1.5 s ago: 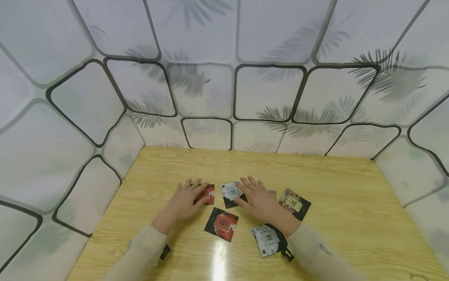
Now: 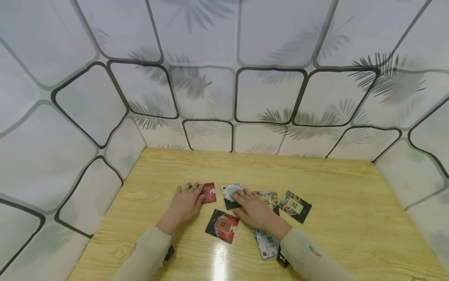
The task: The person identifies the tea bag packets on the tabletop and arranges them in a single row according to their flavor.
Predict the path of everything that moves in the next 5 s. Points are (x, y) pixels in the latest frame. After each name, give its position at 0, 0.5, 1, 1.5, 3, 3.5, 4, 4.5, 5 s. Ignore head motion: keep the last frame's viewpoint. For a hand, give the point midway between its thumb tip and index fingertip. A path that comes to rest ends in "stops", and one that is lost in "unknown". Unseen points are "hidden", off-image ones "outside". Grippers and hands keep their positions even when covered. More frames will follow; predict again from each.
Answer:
red and black tea packet: (205, 193) (202, 195) (202, 192) (201, 189) (204, 166) stops
red and black tea packet: (222, 226) (222, 226) (222, 226) (222, 226) (222, 226) (222, 226) (222, 226) (215, 220) (212, 207)
left hand: (203, 190) (198, 193) (203, 189) (201, 186) (204, 163) unknown

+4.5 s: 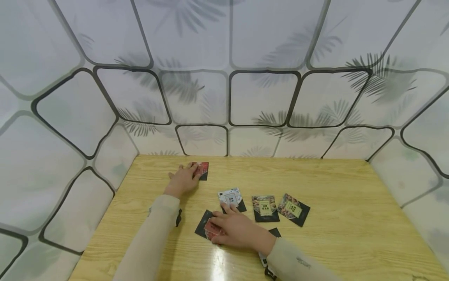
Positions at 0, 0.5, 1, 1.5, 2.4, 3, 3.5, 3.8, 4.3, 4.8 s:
red and black tea packet: (213, 227) (209, 214) (219, 205) (217, 197) (217, 196) (216, 194) (217, 185) (217, 182) (218, 175) (218, 174)
white and black tea packet: (232, 201) (232, 201) (238, 194) (233, 186) (245, 186) (247, 190) stops
right hand: (209, 228) (211, 215) (215, 207) (215, 200) (220, 192) (216, 195) (216, 187) (218, 182) (219, 176) (219, 174)

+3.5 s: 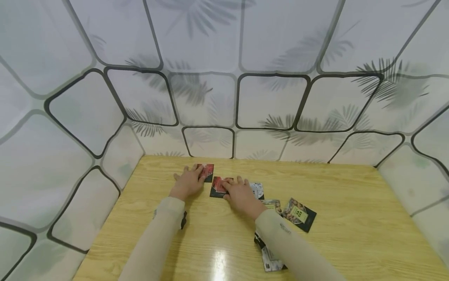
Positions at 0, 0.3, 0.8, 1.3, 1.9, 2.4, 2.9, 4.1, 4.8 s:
red and black tea packet: (222, 187) (223, 184) (223, 177) stops
right hand: (222, 189) (223, 184) (224, 178) (225, 177) (224, 176) (225, 174) (240, 179) (251, 196) (249, 194)

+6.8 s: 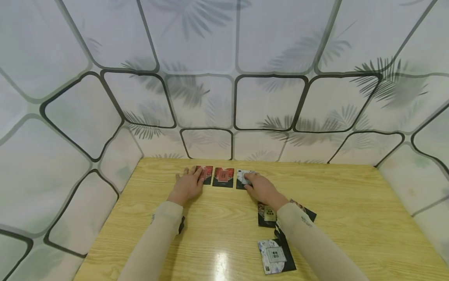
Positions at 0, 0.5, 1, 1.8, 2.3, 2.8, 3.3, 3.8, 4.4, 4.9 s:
white and black tea packet: (277, 256) (277, 256) (277, 256) (277, 256) (275, 257) (278, 258) (283, 258) (294, 256) (310, 256) (325, 251)
right hand: (244, 181) (244, 181) (246, 183) (262, 217) (264, 246) (267, 256) (273, 254) (285, 252) (300, 251) (315, 244)

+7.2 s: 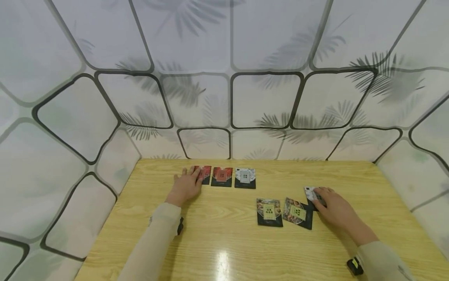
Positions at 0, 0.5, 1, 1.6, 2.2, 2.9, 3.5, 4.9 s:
white and black tea packet: (319, 198) (309, 193) (296, 187) (286, 185) (276, 181) (269, 180) stops
right hand: (312, 195) (302, 190) (290, 183) (280, 180) (270, 178) (262, 176) (264, 175) (294, 212)

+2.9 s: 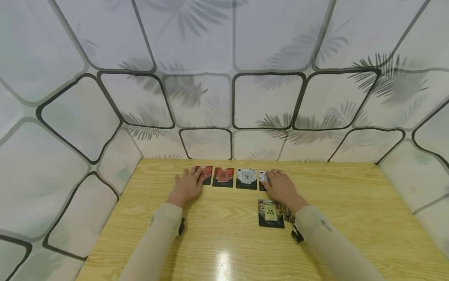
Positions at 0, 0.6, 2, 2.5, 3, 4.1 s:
yellow and black patterned tea packet: (293, 215) (293, 215) (301, 215) (301, 216) (301, 217) (300, 203)
right hand: (264, 177) (265, 175) (296, 213) (295, 215) (294, 213) (293, 201)

